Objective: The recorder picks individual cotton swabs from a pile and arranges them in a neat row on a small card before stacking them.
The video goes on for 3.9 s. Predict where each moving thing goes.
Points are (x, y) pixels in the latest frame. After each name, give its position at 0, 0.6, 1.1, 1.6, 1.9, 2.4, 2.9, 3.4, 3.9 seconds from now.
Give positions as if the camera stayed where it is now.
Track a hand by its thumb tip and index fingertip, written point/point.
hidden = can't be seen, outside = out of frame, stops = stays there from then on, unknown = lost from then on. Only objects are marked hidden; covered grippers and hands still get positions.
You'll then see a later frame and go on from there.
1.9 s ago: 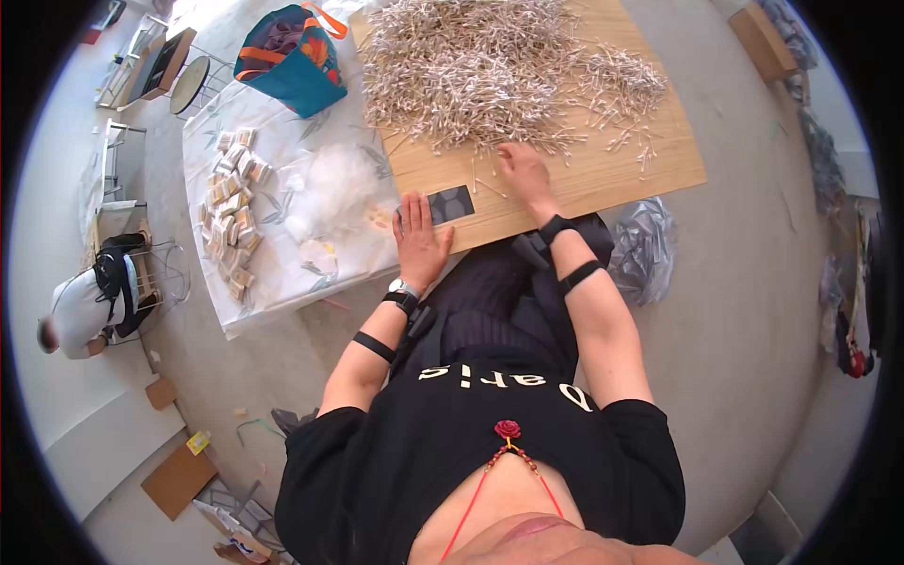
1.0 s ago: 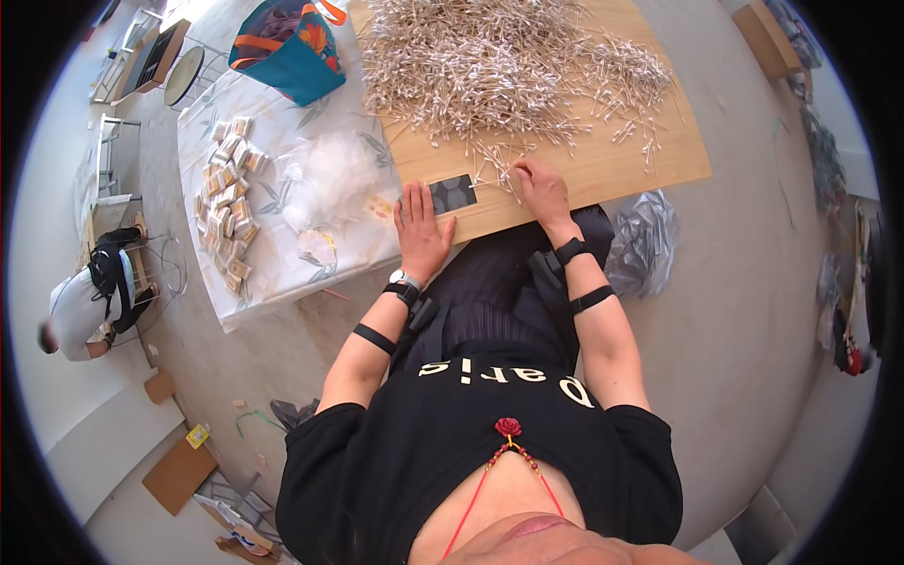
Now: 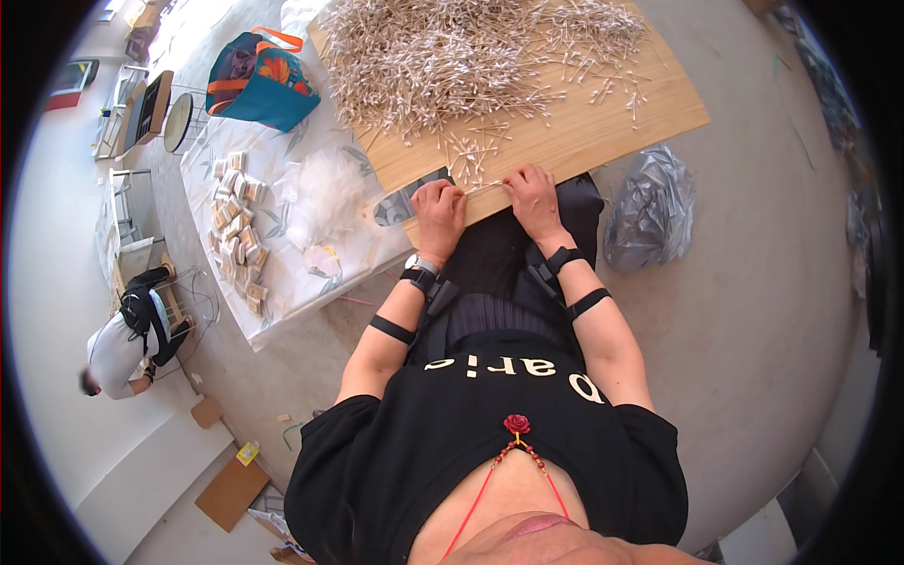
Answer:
right hand: (507, 187)/(508, 181) (478, 188)/(484, 181) (495, 175)/(499, 171) (508, 156)/(507, 154) (529, 130)/(524, 133) (525, 190)/(536, 182) (510, 143)/(505, 140) (519, 148)/(514, 141) (565, 101)/(569, 101)

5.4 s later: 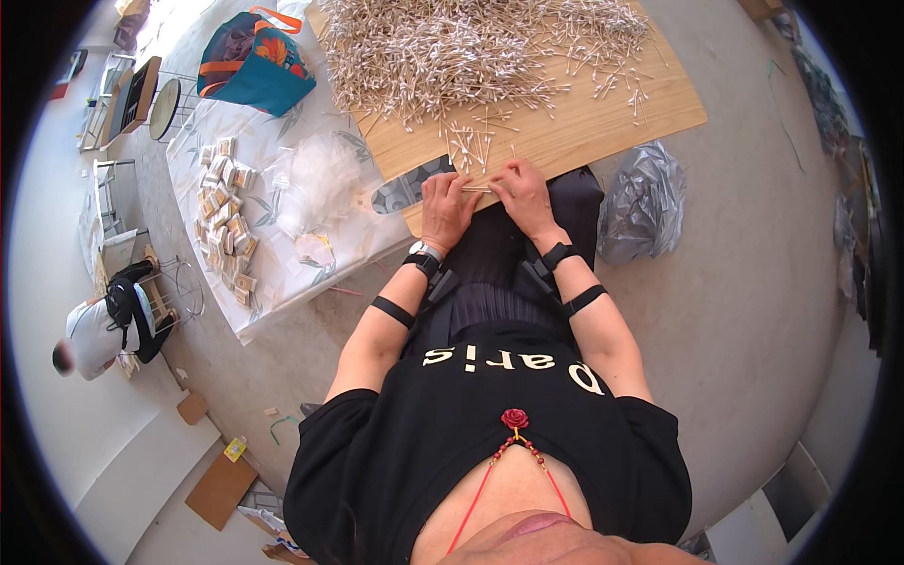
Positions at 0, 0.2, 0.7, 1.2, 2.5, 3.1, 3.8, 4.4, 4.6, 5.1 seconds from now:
left hand: (477, 195)/(471, 183) (478, 195)/(470, 182) (469, 155)/(462, 152) (472, 170)/(466, 167) (452, 143)/(448, 138) (469, 159)/(468, 156) (443, 153)/(439, 151) (463, 152)/(458, 150) (440, 141)/(434, 139) (464, 153)/(463, 150)
right hand: (493, 188)/(497, 180) (510, 172)/(520, 162) (518, 173)/(522, 168) (491, 163)/(493, 158) (480, 139)/(491, 135) (501, 146)/(505, 143) (516, 137)/(520, 129) (519, 131)/(524, 118) (519, 129)/(523, 120) (522, 129)/(525, 127)

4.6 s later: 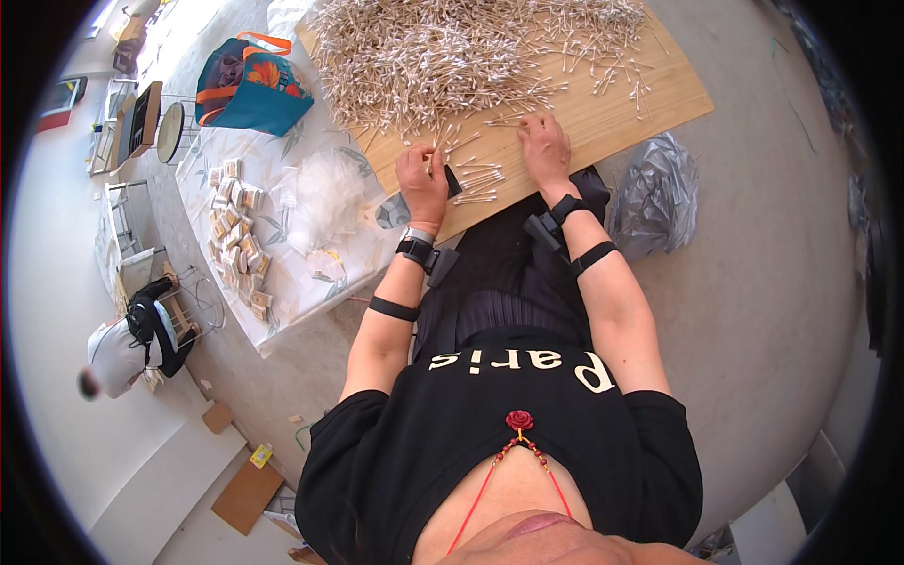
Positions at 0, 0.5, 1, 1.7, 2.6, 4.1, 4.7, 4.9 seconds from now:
left hand: (439, 152)/(433, 151) (466, 162)/(464, 159) (463, 166)/(462, 163) (456, 151)/(452, 147) (462, 151)/(459, 147) (428, 135)/(425, 126) (472, 142)/(474, 129) (470, 153)/(478, 144)
right hand: (519, 133)/(523, 124) (522, 133)/(526, 131) (492, 166)/(496, 162) (473, 150)/(476, 146) (511, 123)/(520, 116) (495, 153)/(494, 143) (520, 160)/(520, 151) (518, 167)/(518, 158)

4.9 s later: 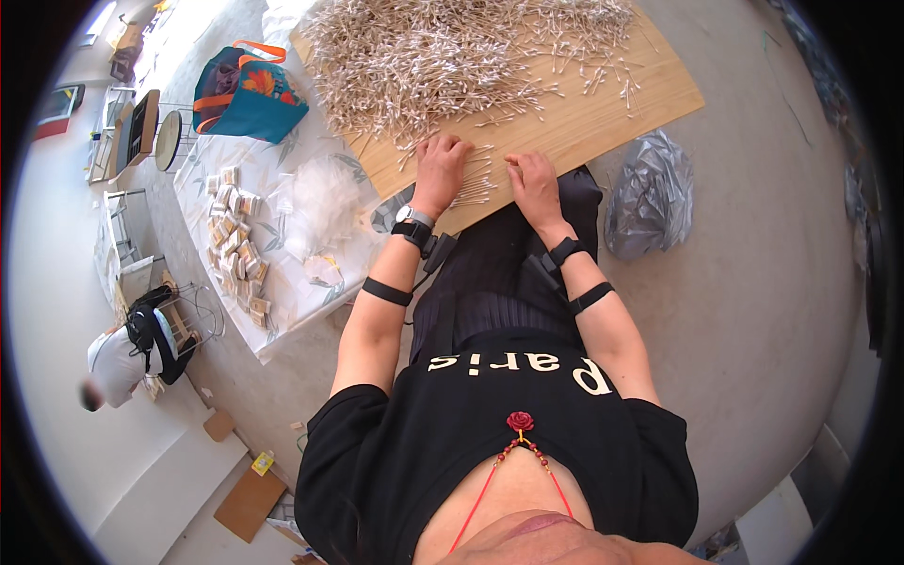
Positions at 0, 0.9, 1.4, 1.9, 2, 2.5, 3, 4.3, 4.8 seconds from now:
left hand: (461, 156)/(469, 147) (477, 202)/(433, 171) (482, 192)/(438, 165) (482, 189)/(445, 154) (484, 188)/(453, 149) (485, 198)/(469, 158) (478, 202)/(439, 162) (479, 203)/(443, 163) unknown
right hand: (510, 169)/(509, 159) (487, 182)/(502, 147) stops

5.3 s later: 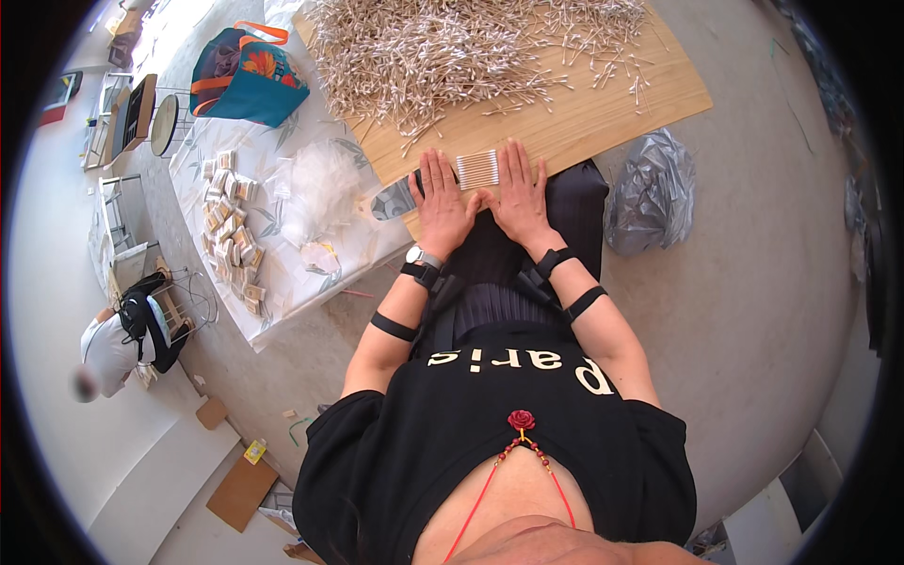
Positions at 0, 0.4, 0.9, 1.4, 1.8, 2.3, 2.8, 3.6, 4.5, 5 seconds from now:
left hand: (477, 195)/(442, 154) (478, 187)/(465, 151) unknown
right hand: (477, 191)/(502, 148) (459, 194)/(476, 150) stops

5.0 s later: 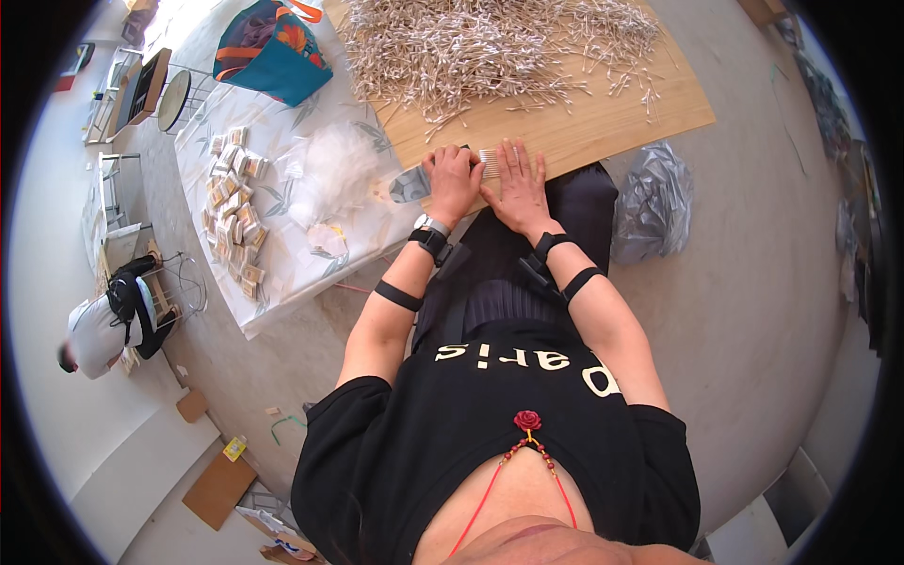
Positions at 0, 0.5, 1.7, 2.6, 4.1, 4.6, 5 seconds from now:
single cotton swab: hidden hidden (461, 158) (496, 126) hidden hidden hidden
left hand: (481, 165)/(475, 163) (477, 165)/(470, 165) (444, 149)/(440, 149) (486, 110)/(487, 104) (497, 186)/(465, 149) stops

